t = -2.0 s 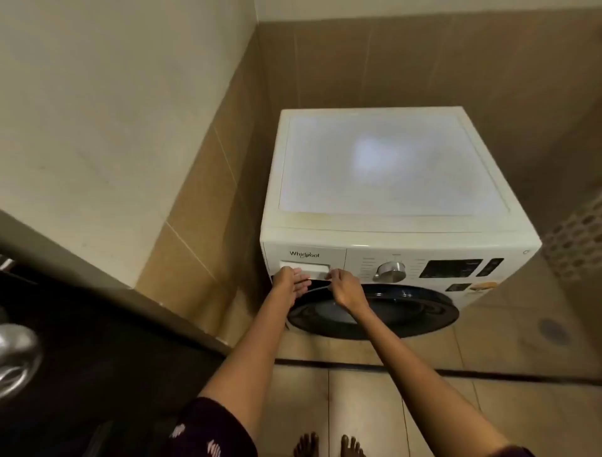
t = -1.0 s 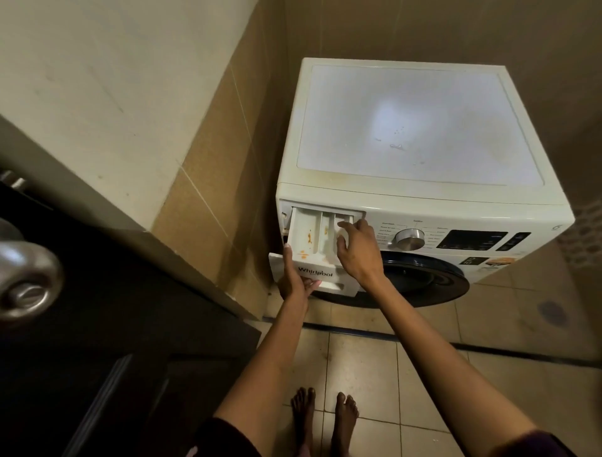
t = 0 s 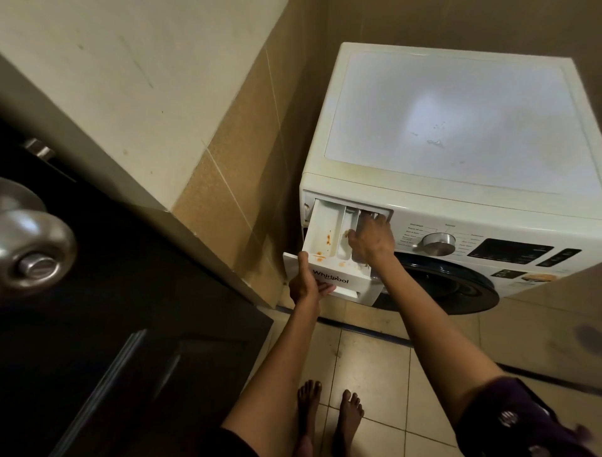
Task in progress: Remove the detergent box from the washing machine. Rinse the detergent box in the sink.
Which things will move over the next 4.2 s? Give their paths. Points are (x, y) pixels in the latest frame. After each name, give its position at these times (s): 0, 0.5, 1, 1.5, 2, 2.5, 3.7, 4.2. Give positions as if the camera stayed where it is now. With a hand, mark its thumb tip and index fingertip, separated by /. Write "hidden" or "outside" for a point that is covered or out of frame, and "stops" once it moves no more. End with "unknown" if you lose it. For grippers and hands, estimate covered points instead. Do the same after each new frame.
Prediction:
white plastic detergent drawer: (337, 249) (331, 263) (328, 264) (446, 213) outside hidden outside outside
left hand: (306, 252)/(316, 271) (289, 277)/(303, 293) (267, 275)/(287, 283) (375, 170)/(375, 213) outside unknown
right hand: (352, 228)/(364, 222) (344, 255)/(359, 233) (339, 264)/(380, 232) (500, 200)/(580, 174) outside unknown

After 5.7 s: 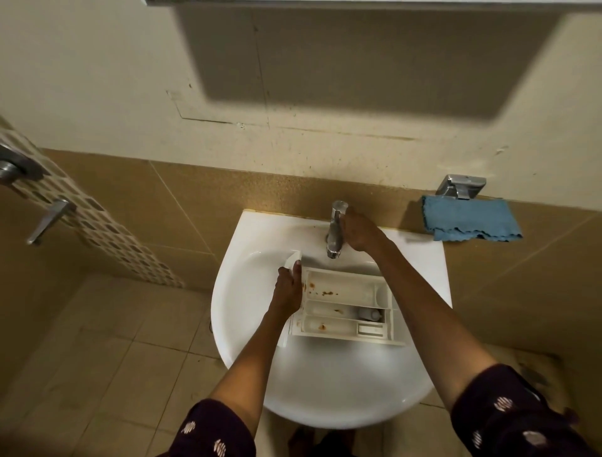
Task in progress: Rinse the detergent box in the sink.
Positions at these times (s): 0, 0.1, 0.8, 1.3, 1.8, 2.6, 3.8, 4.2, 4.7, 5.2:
left hand: (299, 262)/(295, 274) (300, 262)/(295, 273) (300, 262)/(294, 272) (300, 261)/(295, 273) (288, 266)/(295, 277) (288, 270)/(295, 278) (291, 260)/(293, 266) (296, 260)/(296, 272) stops

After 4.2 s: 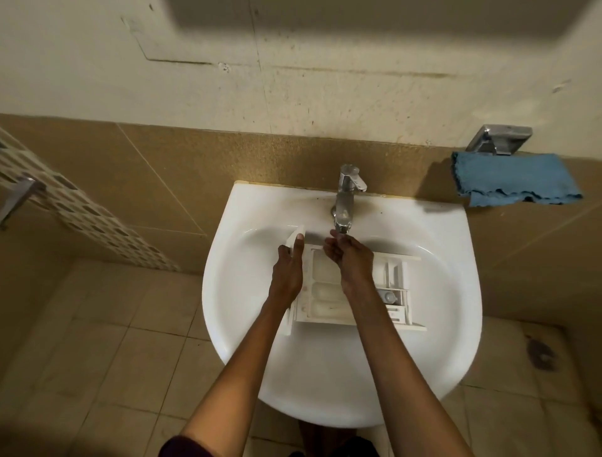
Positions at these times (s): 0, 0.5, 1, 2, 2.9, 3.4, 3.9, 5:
right hand: (334, 239)/(329, 236) (325, 246)/(327, 238) (312, 247)/(315, 244) (341, 244)/(336, 237) (336, 274)/(334, 270) (320, 277)/(313, 279) (341, 245)/(335, 241) (396, 274)/(394, 271)

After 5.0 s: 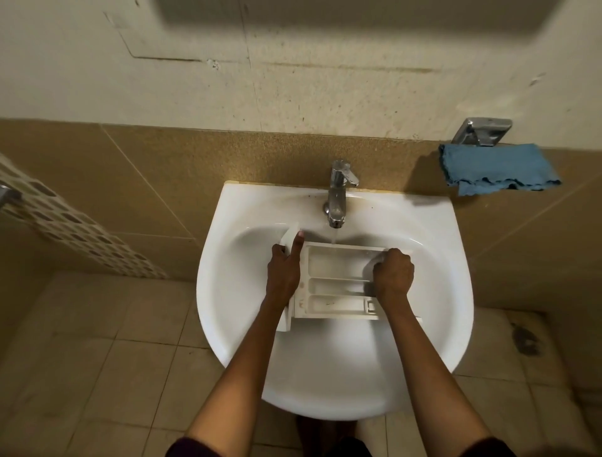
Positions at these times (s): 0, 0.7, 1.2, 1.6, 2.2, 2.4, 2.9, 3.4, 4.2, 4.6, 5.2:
left hand: (299, 235)/(291, 247) (300, 237)/(289, 248) (300, 236)/(292, 248) (298, 237)/(290, 247) (298, 236)/(292, 250) (299, 237)/(293, 250) (298, 235)/(292, 248) (298, 235)/(292, 249) (298, 236)/(293, 249) (297, 235)/(293, 247) (284, 237)/(287, 238)
right hand: (390, 266)/(387, 263) (386, 271)/(377, 263) (328, 234)/(323, 223) (345, 271)/(339, 272) (321, 276)/(312, 274) (338, 275)/(341, 271) (335, 237)/(328, 228) (315, 284)/(318, 287) (325, 294)/(317, 292) (354, 249)/(336, 245) (315, 258)/(309, 263)

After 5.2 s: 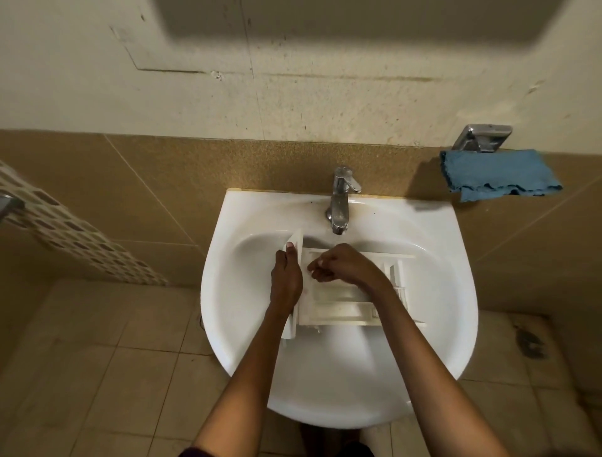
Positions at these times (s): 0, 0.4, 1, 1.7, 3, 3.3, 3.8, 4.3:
left hand: (287, 244)/(290, 245) (288, 244)/(293, 249) (292, 240)/(298, 254) (287, 241)/(295, 250) (301, 242)/(295, 254) stops
right hand: (318, 264)/(312, 269) (316, 319)/(313, 273) (347, 248)/(336, 241) (301, 286)/(313, 284) (350, 288)/(340, 299) (325, 307)/(325, 293) (374, 306)/(373, 298) (388, 304)/(382, 304)

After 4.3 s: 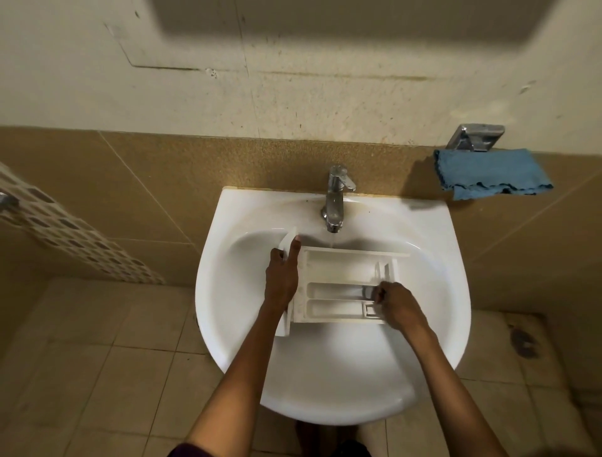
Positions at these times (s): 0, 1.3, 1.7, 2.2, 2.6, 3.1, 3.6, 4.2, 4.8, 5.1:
left hand: (296, 240)/(288, 251) (296, 240)/(288, 252) (296, 240)/(287, 252) (297, 240)/(289, 251) (292, 236)/(291, 250) (280, 248)/(292, 257) (281, 247)/(293, 257) (292, 238)/(291, 250) (296, 239)/(288, 249) (297, 239)/(288, 248)
right hand: (383, 302)/(376, 302) (384, 274)/(379, 278) (392, 292)/(393, 284) (381, 294)/(386, 285) (376, 294)/(384, 284) (318, 250)/(306, 253) (327, 275)/(314, 265) (345, 278)/(345, 277) (351, 260)/(335, 262) (334, 236)/(326, 229)

